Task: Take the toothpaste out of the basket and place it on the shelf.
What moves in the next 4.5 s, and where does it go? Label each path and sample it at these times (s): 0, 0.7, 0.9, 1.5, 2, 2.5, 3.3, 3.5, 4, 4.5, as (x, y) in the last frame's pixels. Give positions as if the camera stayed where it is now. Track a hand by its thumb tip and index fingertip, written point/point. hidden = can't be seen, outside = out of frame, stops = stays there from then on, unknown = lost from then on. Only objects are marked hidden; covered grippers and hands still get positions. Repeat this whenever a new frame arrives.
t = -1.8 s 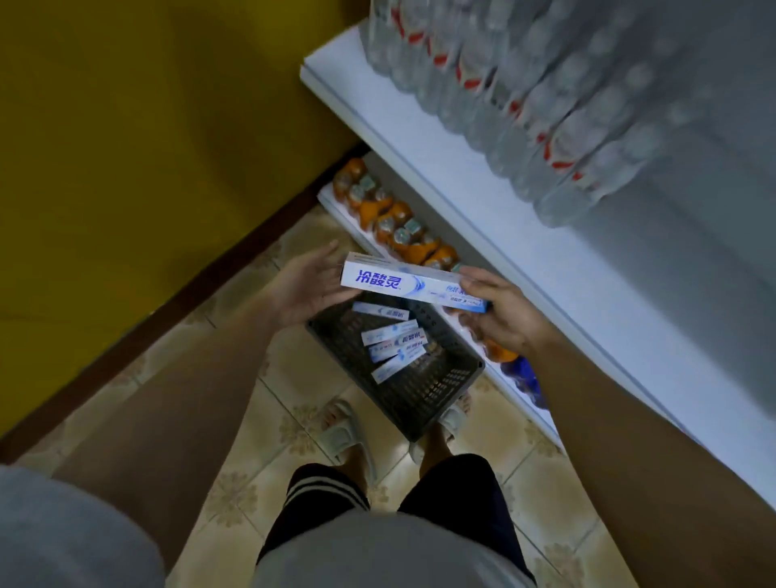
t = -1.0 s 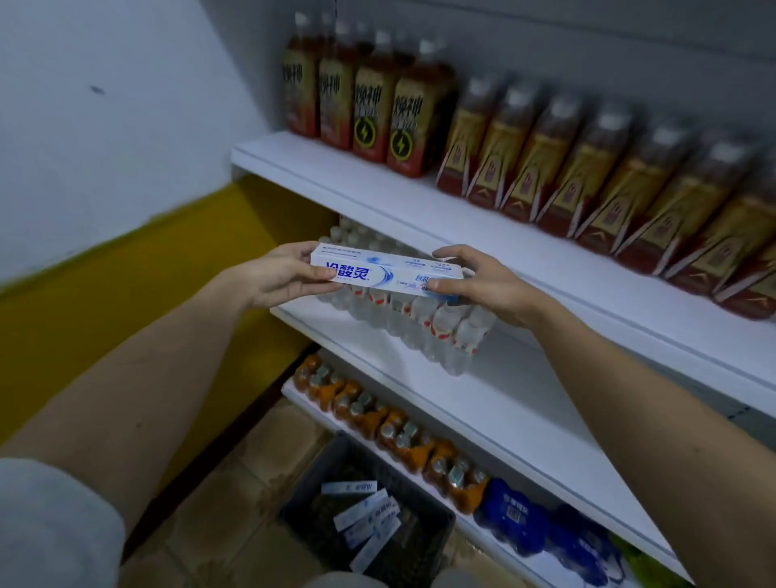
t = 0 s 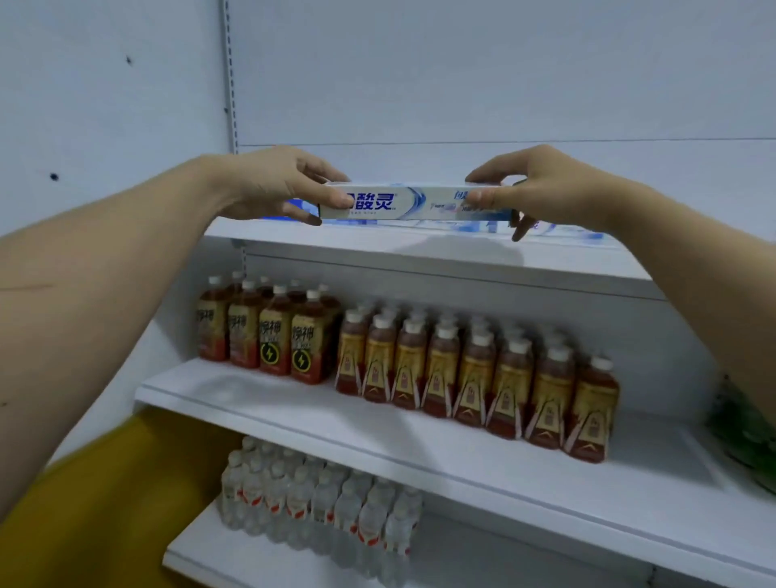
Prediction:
white and blue toothpaste box: (415, 202) (574, 212) (578, 219) (567, 226) (567, 226) (567, 226) hidden hidden hidden hidden
left hand: (357, 202)/(360, 191) (523, 216)/(514, 205) (521, 219)/(514, 204) (505, 204)/(501, 198) (411, 120)/(395, 142) (224, 133)/(245, 154) (106, 449)/(134, 445) (131, 497)/(148, 500) outside outside
right hand: (476, 192)/(473, 182) (619, 207)/(610, 198) (618, 211)/(610, 202) (617, 206)/(612, 211) (537, 116)/(521, 137) (387, 134)/(361, 144) (256, 420)/(236, 429) (269, 467)/(249, 482) outside outside

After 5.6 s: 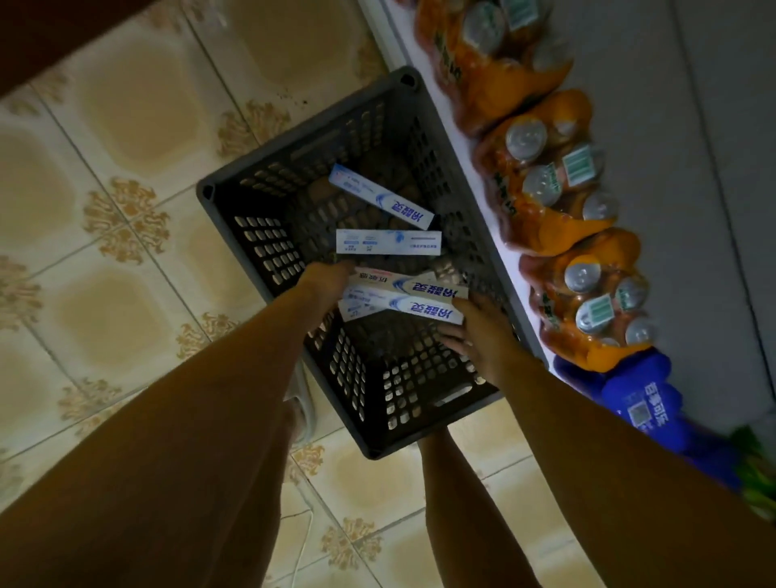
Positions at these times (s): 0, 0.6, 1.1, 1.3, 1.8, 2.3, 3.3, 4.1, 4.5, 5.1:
white and blue toothpaste box: (404, 298) (405, 296) (367, 257) (330, 151) hidden hidden hidden hidden hidden hidden
left hand: (350, 262)/(346, 268) (417, 323)/(401, 265) (378, 236)/(403, 235) unknown
right hand: (450, 302)/(448, 297) (476, 255)/(462, 259) (418, 307)/(416, 275) unknown

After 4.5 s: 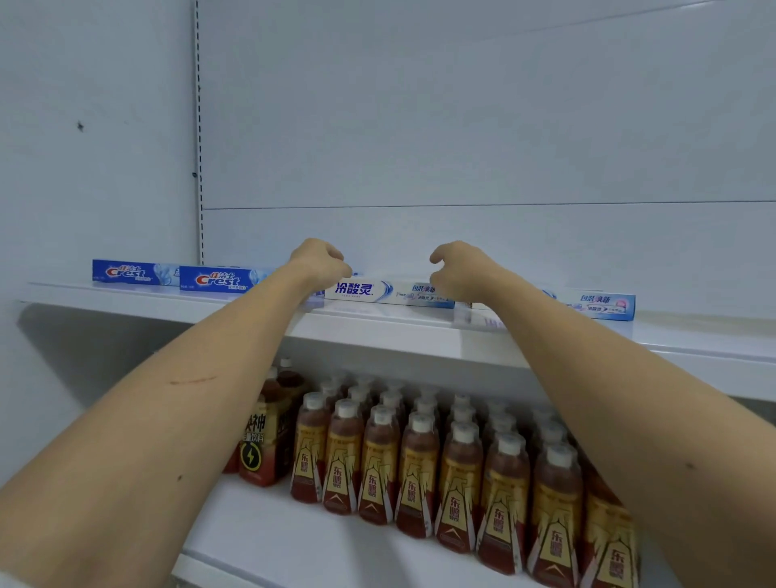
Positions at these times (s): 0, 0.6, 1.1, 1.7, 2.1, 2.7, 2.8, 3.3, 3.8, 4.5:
left hand: (346, 272)/(345, 262) (161, 202)/(178, 232) outside outside outside outside outside outside outside outside
right hand: (445, 275)/(443, 264) (278, 197)/(276, 218) (56, 351)/(31, 372) outside outside outside outside outside outside outside

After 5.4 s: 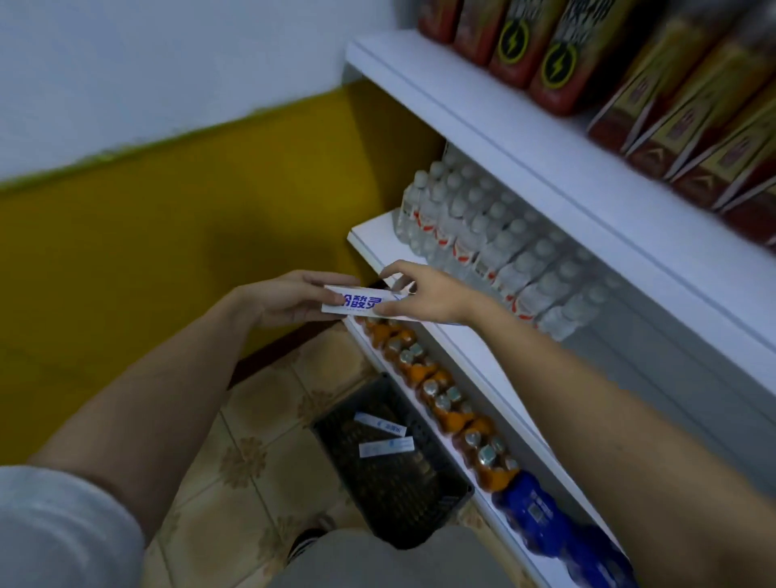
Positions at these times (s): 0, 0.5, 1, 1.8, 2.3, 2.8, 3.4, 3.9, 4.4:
white and blue toothpaste box: (386, 303) (383, 187) hidden hidden hidden hidden hidden hidden hidden
left hand: (344, 305)/(357, 288) (330, 164)/(357, 157) outside unknown
right hand: (372, 308)/(377, 276) (414, 198)/(411, 176) outside unknown

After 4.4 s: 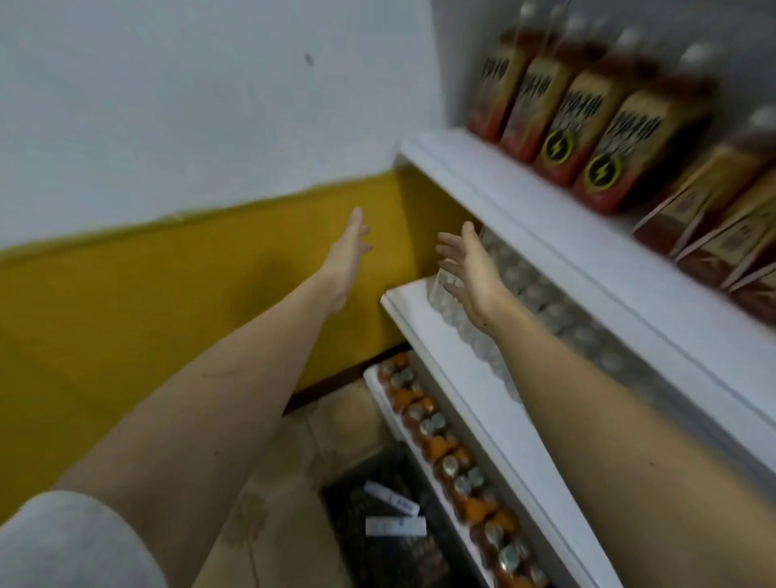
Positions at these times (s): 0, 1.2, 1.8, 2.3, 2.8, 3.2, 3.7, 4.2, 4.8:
white and blue toothpaste box: (395, 526) (397, 526) (392, 541) (393, 507) (402, 496) (422, 436) (443, 285) hidden hidden
left hand: (358, 208)/(369, 225) (379, 546)/(378, 519) (378, 551)/(377, 547) (382, 510)/(385, 525) (393, 442)/(394, 460) (401, 412)/(402, 418) (408, 259)/(424, 255) outside outside
right hand: (468, 224)/(438, 233) (410, 534)/(419, 523) (417, 526)/(412, 530) (405, 492)/(398, 495) (390, 476)/(399, 470) (390, 434)/(399, 403) (471, 308)/(477, 307) outside unknown

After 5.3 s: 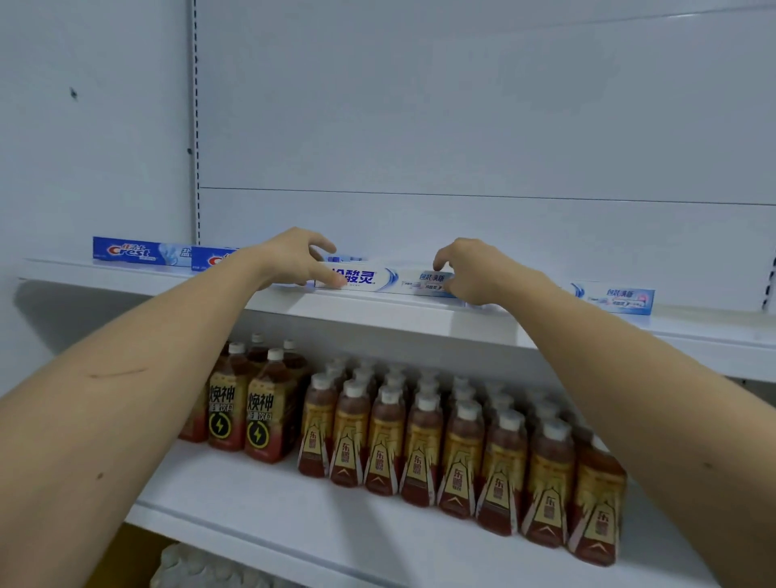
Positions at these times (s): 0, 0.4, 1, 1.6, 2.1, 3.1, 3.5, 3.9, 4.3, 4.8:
left hand: (346, 278)/(337, 253) (280, 192)/(276, 216) (32, 236)/(88, 264) outside outside outside outside outside outside outside
right hand: (452, 275)/(437, 262) (380, 206)/(384, 222) (219, 237)/(195, 258) (51, 501)/(20, 530) outside outside outside outside outside outside

